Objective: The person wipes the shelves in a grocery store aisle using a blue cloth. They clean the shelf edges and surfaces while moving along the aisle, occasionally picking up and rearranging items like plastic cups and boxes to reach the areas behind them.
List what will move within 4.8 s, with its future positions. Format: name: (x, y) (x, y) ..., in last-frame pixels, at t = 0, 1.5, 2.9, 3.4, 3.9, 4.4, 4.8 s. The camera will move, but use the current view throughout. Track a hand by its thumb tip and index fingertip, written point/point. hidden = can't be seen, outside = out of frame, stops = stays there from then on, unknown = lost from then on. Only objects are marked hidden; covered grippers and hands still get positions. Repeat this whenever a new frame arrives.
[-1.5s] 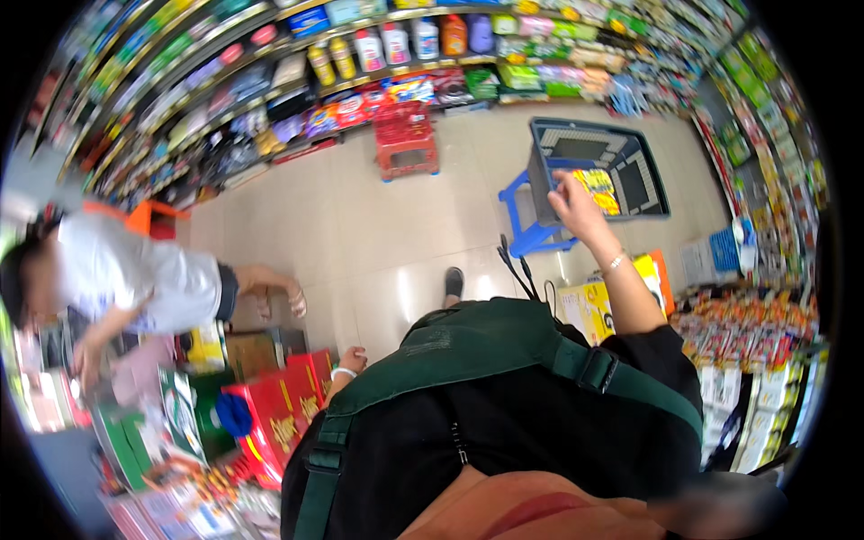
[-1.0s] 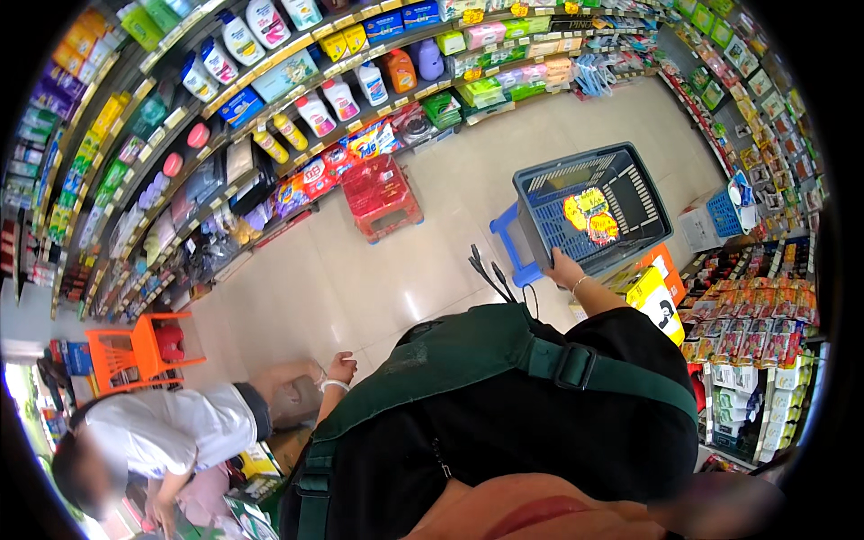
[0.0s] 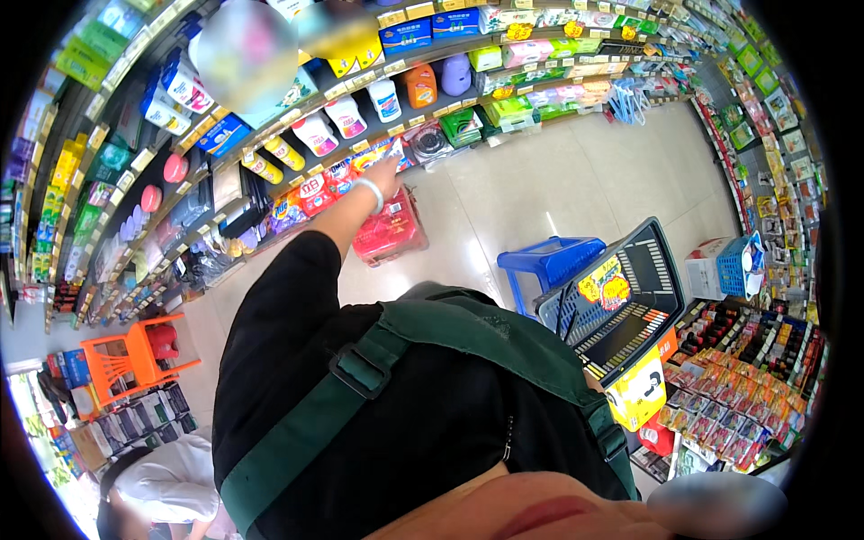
dark grey shopping basket: (610, 302) (601, 322) (606, 297) (609, 301) (602, 313) (608, 308) (612, 314)
left hand: (399, 177)/(399, 156) (455, 34)/(439, 21) (426, 190)/(435, 186) (428, 157)/(433, 160) (566, 271)/(573, 285) (525, 324)/(525, 335) (502, 341)/(499, 350)
right hand: (571, 386)/(572, 368) (542, 378)/(547, 379) (528, 344)/(542, 339) (549, 339)/(554, 338) (400, 342)/(404, 347) (337, 366)/(337, 363) (323, 361)/(324, 358)

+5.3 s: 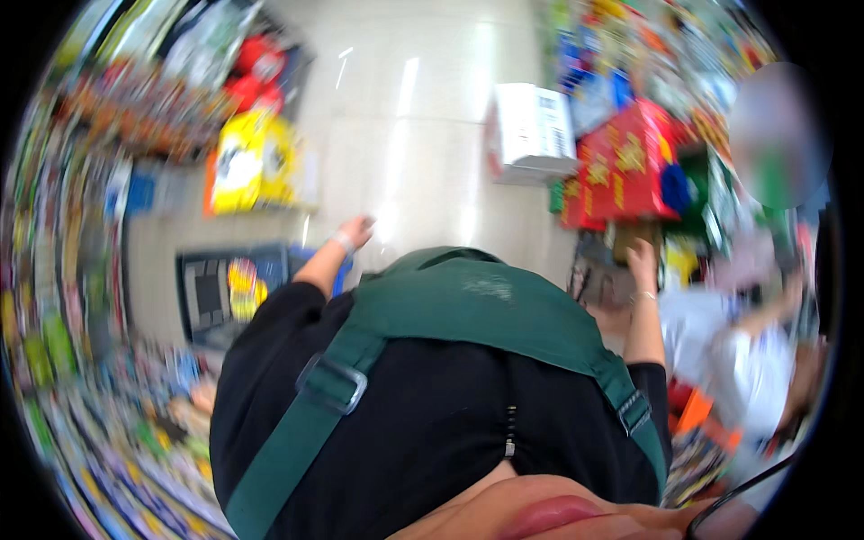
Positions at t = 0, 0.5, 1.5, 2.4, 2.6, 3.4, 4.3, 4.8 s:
blue cleaning cloth: (674, 186) (671, 186) (449, 193) (475, 222) (532, 270) (504, 176) (582, 214) (637, 202)
left hand: (370, 231)/(369, 220) (304, 308)/(288, 291) (321, 319)/(304, 310) (174, 294)/(165, 293) (174, 213)/(163, 204) (503, 208)/(504, 183) (560, 199)/(568, 190) (603, 172)/(601, 167)
right hand: (630, 248)/(637, 237) (670, 184)/(682, 189) (461, 195)/(464, 179) (497, 228)/(501, 212) (528, 264)/(534, 255) (538, 207)/(523, 186) (544, 208)/(532, 195) (639, 197)/(636, 165)

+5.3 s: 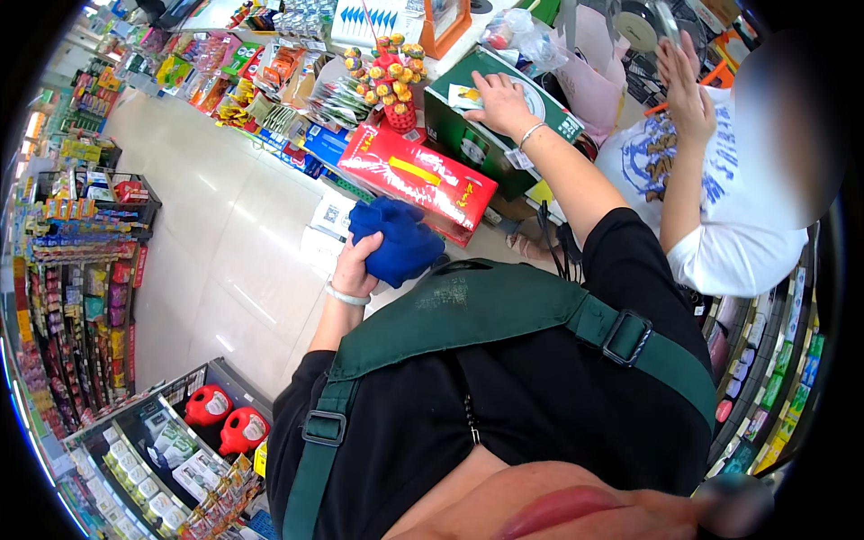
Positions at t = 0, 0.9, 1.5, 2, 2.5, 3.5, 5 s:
blue cleaning cloth: (396, 240) (471, 80) (474, 128) (387, 169) (331, 236) (419, 484) (415, 533)
small white and yellow packet: (466, 97) (508, 113) (508, 91) (471, 74) hidden hidden hidden
left hand: (379, 236)/(386, 210) (500, 97)/(495, 77) (484, 177)/(487, 145) (375, 171)/(377, 156) (291, 272)/(309, 230) (415, 497)/(409, 493) outside/(419, 536)
right hand: (468, 114)/(475, 80) (502, 135)/(521, 117) (496, 108)/(516, 104) (473, 87)/(493, 72) (353, 191)/(341, 187) (400, 502)/(399, 503) (362, 511)/(360, 505)

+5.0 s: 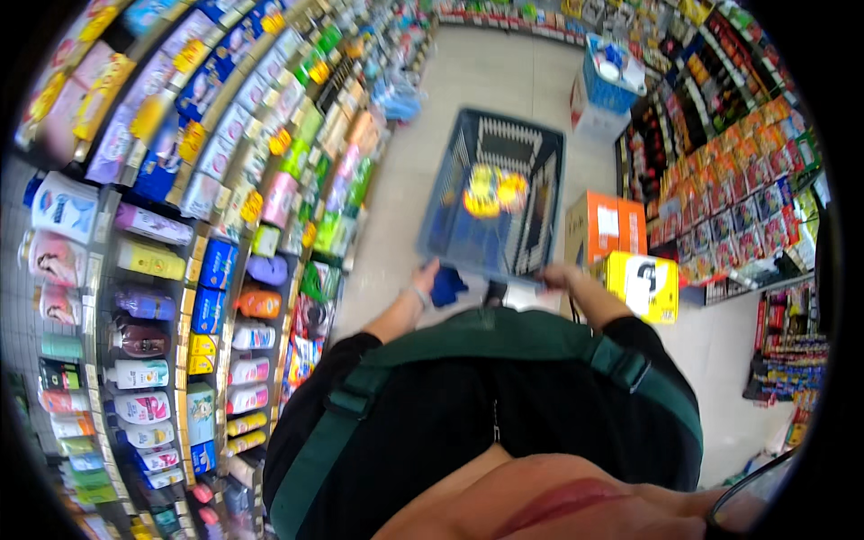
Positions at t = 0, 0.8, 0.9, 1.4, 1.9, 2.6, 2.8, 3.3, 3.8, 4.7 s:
dark grey shopping basket: (494, 196) (446, 163) (444, 158) (424, 109) (422, 115) (413, 126) stops
blue cleaning cloth: (447, 285) (436, 259) (439, 253) (420, 180) (401, 197) (470, 191) (466, 197) (408, 60) (431, 94) (414, 84)
left hand: (431, 260)/(437, 268) (422, 235)/(415, 236) (422, 228)/(413, 229) (406, 160)/(399, 161) (396, 175)/(387, 177) (449, 190)/(445, 207) (446, 197)/(441, 213) (439, 52)/(409, 57) (411, 196)/(407, 202) (415, 203)/(410, 200)
right hand: (524, 274)/(528, 281) (522, 161)/(524, 170) (516, 150)/(517, 160) (508, 97)/(509, 102) (502, 68)/(503, 72) (456, 67)/(457, 72) (428, 50)/(429, 54) (394, 65)/(398, 85) (421, 88)/(422, 98) (405, 72)/(392, 78)

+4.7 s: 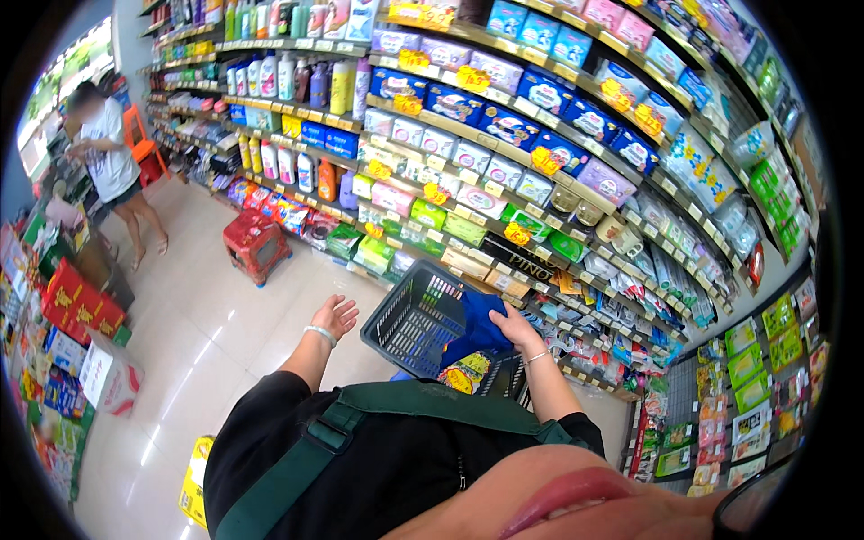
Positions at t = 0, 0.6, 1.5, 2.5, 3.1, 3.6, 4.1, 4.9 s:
blue cleaning cloth: (477, 324) (528, 290) (545, 299) (541, 323) (585, 384) (661, 395) (750, 252) (764, 224)
left hand: (334, 294)/(343, 296) (333, 242)/(347, 243) (346, 239)/(359, 241) (365, 273)/(377, 280) (432, 319)/(436, 320) (559, 354)/(560, 353) (590, 288)/(589, 285) (732, 149)/(731, 119)
right hand: (489, 312)/(490, 301) (539, 278)/(543, 267) (561, 287)/(562, 279) (556, 312)/(557, 304) (604, 378)/(605, 371) (672, 385)/(671, 380) (751, 245)/(761, 243) (758, 225)/(760, 217)

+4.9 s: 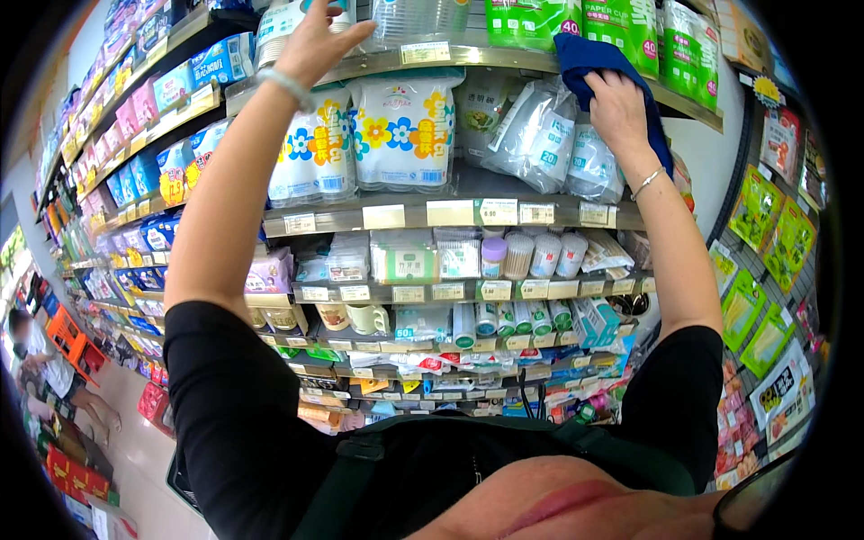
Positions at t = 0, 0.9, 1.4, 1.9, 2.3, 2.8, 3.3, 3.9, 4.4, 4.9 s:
blue cleaning cloth: (607, 81) (554, 91) (526, 44) (499, 43) (451, 16) (389, 52) (530, 74) (633, 162) (631, 180) (578, 193)
flower-printed pack of clear plastic cups: (412, 20) outside (147, 103) (139, 223) (143, 232) (165, 234) (188, 181) (405, 16) (430, 6) (515, 50)
left hand: (366, 31)/(327, 0) outside (179, 145)/(151, 125) (156, 276)/(140, 251) (154, 280)/(147, 253) (173, 293)/(167, 261) (185, 256)/(181, 216) outside outside (487, 67)/(446, 14)
right hand: (599, 94)/(586, 76) (550, 118)/(548, 93) outside (447, 45)/(440, 35) outside (386, 70)/(388, 51) (523, 81)/(529, 66) (649, 153)/(644, 128) (645, 176)/(640, 158) (604, 114)/(580, 95)

